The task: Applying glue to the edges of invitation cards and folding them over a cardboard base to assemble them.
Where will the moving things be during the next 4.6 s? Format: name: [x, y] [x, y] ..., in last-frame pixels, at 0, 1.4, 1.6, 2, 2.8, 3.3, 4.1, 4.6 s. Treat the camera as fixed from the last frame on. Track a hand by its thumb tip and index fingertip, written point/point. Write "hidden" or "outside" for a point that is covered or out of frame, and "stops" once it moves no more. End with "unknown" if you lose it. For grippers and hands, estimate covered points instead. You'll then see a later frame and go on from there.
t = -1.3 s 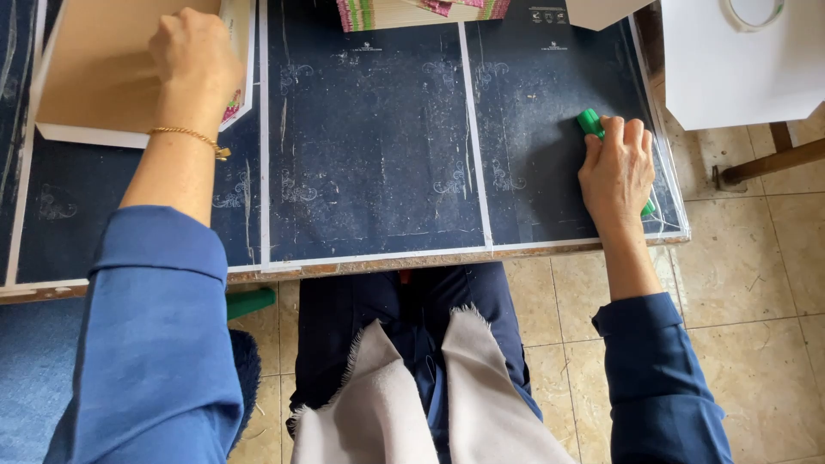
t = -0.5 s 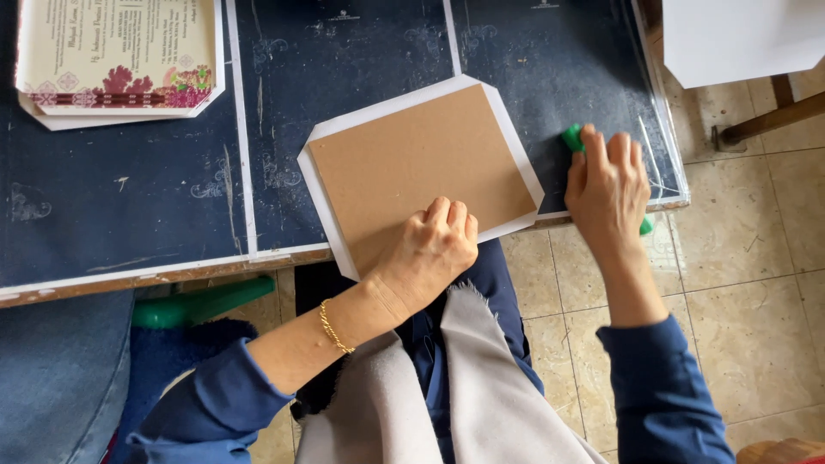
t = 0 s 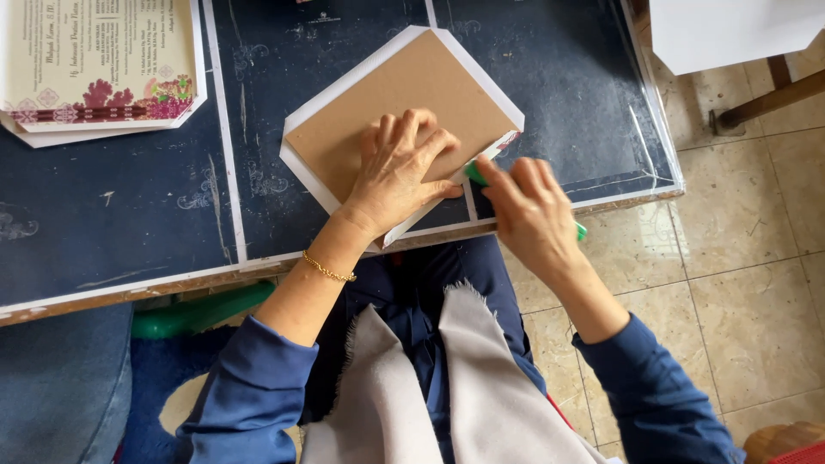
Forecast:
green plastic folding tool: [518, 200] [443, 276] [508, 267] [532, 253] [554, 149] [501, 210] [537, 251] [579, 188]
floral invitation card with cardboard backing: [402, 135] [409, 137] [431, 154] [432, 154] [410, 103] [407, 103] [444, 153] [437, 174]
left hand: [460, 190]/[447, 150] [357, 156]/[356, 122] [402, 208]/[393, 175] [430, 250]/[429, 221] [501, 156]/[473, 105] [452, 192]/[449, 139] [387, 159]/[376, 139] [476, 250]/[465, 209]
right hand: [487, 188]/[480, 162] [417, 276]/[412, 246] [469, 264]/[477, 230] [489, 251]/[499, 236] [518, 137]/[523, 110] [469, 194]/[465, 170] [508, 240]/[511, 219] [533, 223]/[564, 198]

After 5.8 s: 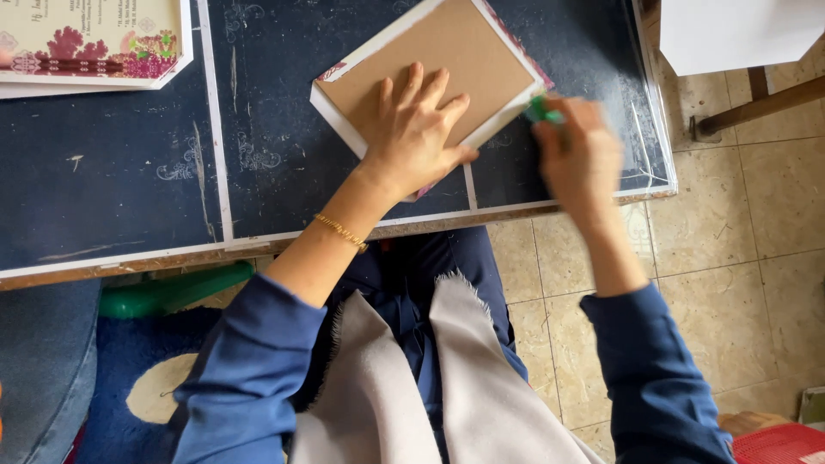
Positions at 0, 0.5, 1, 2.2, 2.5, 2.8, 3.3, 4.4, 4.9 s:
green plastic folding tool: [567, 139] [473, 202] [451, 224] [556, 236] [544, 242] [569, 179] [556, 146] [437, 311] [391, 186]
floral invitation card with cardboard backing: [429, 90] [430, 75] [430, 89] [466, 124] [469, 138] [451, 118] [430, 60] [449, 145] [367, 114]
left hand: [475, 156]/[463, 100] [427, 176]/[429, 119] [366, 45]/[383, 33] [412, 236]/[415, 194] [462, 227]/[461, 222] [470, 224]/[469, 195] [468, 155]/[470, 97] [483, 246]/[480, 239] [309, 202]/[247, 130]
right hand: [543, 123]/[544, 104] [437, 184]/[436, 153] [413, 217]/[408, 187] [539, 225]/[528, 202] [532, 227]/[526, 215] [520, 197]/[535, 176] [534, 123]/[535, 107] [433, 320]/[443, 313] [372, 189]/[353, 164]

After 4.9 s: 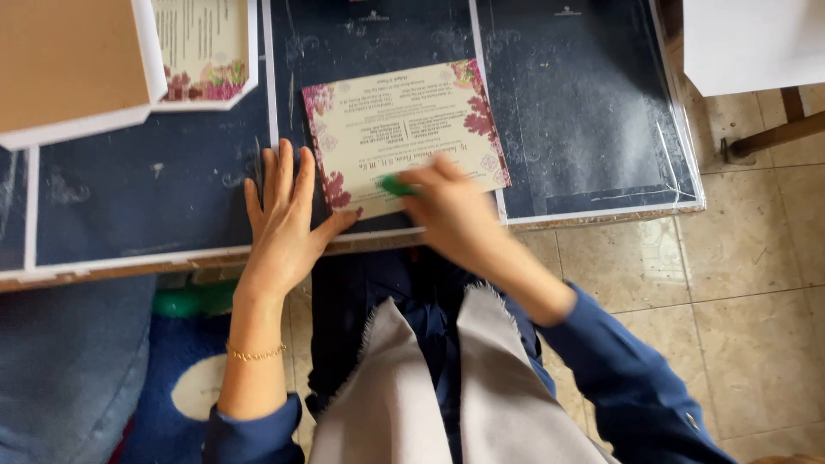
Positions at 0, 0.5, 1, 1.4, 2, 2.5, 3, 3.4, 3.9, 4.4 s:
green plastic folding tool: [428, 201] [497, 105] [507, 71] [582, 101] [582, 104] [586, 107] [664, 197] [661, 205] [570, 151] [517, 188]
floral invitation card with cardboard backing: [406, 138] [404, 141] [409, 145] [432, 72] outside outside hidden hidden hidden hidden
floral invitation card with cardboard backing: [72, 64] [72, 64] [72, 64] [72, 64] [57, 57] [86, 42] [469, 193] [470, 162] [446, 124] [438, 129]
left hand: [354, 213]/[305, 150] [351, 219]/[332, 154] [410, 183]/[408, 71] [367, 12]/[347, 37] [162, 39]/[114, 17] [155, 62]/[143, 67] [472, 290]/[476, 277] [485, 213]/[488, 212] [488, 178]/[481, 135] [438, 210]/[443, 160]
right hand: [410, 203]/[394, 180] [478, 97]/[478, 96] [490, 70]/[493, 59] [558, 88]/[573, 85] [559, 87]/[575, 89] [560, 89]/[577, 90] [642, 183]/[655, 155] [643, 189]/[655, 158] [554, 137]/[550, 112] [510, 185]/[501, 141]

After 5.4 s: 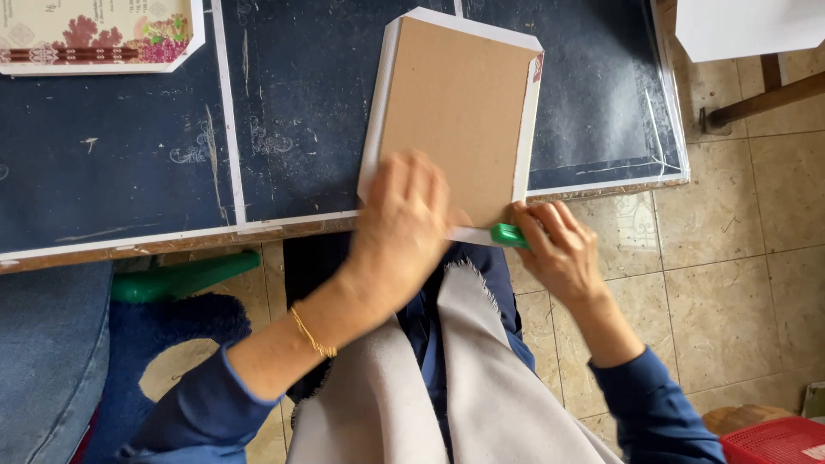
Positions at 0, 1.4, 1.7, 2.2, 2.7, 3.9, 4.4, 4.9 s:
green plastic folding tool: [536, 241] [567, 140] [453, 241] [548, 231] [636, 123] [436, 246] [560, 224] [571, 168]
floral invitation card with cardboard backing: [451, 126] [420, 82] [433, 80] [442, 147] [431, 122] [434, 95] [475, 121] [474, 120]
left hand: [451, 215]/[442, 173] [460, 170]/[463, 120] [479, 59]/[501, 24] [467, 254]/[474, 150] [487, 183]/[471, 125] [339, 64]/[367, 44] [419, 202]/[418, 174] [465, 208]/[452, 186]
right hand: [511, 229]/[512, 211] [547, 123]/[555, 99] [424, 238]/[414, 205] [530, 215]/[526, 207] [600, 114]/[628, 90] [407, 248]/[402, 213] [535, 207]/[537, 196] [528, 182]/[554, 161]

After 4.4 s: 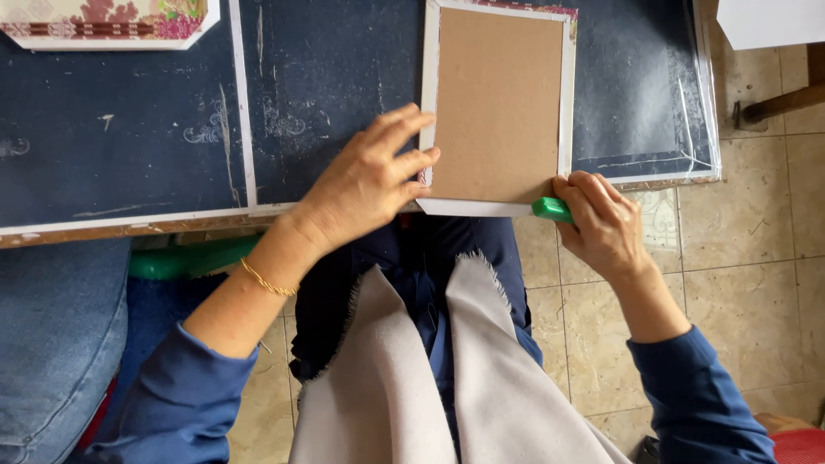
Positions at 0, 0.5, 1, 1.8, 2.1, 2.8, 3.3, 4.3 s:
green plastic folding tool: [580, 218] [595, 160] [576, 192] [457, 240] [458, 257] [473, 274] [478, 288] [570, 182]
floral invitation card with cardboard backing: [496, 106] [491, 104] [479, 75] [481, 74] [481, 75] [481, 70] [475, 38] [436, 133]
left hand: [434, 190]/[434, 161] [481, 198]/[469, 175] [491, 159]/[511, 128] [485, 120]/[493, 125] [561, 159]/[562, 111] [539, 108]/[568, 90] [418, 164]/[396, 144] [362, 213]/[341, 131]
right hand: [554, 199]/[557, 188] [548, 173]/[577, 151] [565, 164]/[553, 139] [437, 226]/[420, 208] [431, 244]/[435, 222] [454, 271]/[447, 237] [459, 292]/[447, 264] [552, 179]/[543, 149]

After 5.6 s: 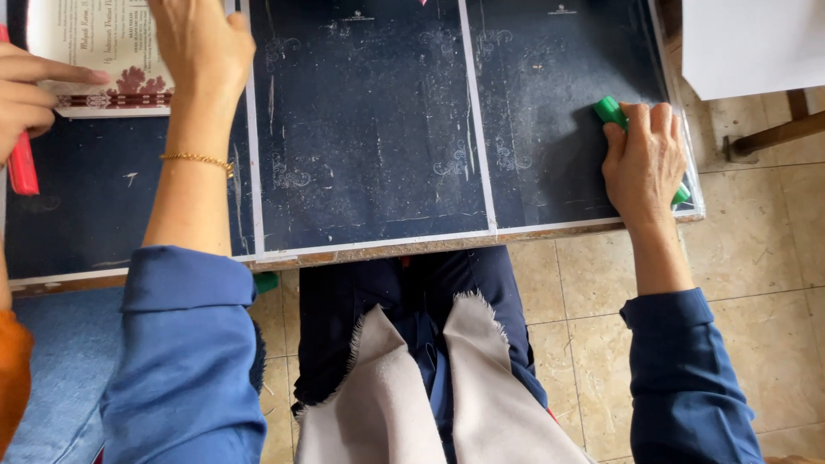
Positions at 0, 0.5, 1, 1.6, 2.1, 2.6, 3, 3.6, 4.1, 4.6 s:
green plastic folding tool: [638, 147] [637, 148] [640, 150] [641, 153] [624, 208] [536, 214] [485, 241] [480, 266] [555, 236] [555, 243]
floral invitation card with cardboard backing: hidden [107, 44] [150, 57] [360, 197] [446, 126] [444, 131] [448, 129] [453, 136] [464, 144] [467, 143]
right hand: [613, 124]/[624, 116] [613, 124]/[625, 122] [614, 126]/[626, 121] [618, 130]/[628, 118] [601, 192]/[605, 166] [515, 194]/[512, 165] [474, 224]/[465, 198] [456, 264]/[455, 235] [522, 233]/[527, 218] [522, 238]/[528, 224]

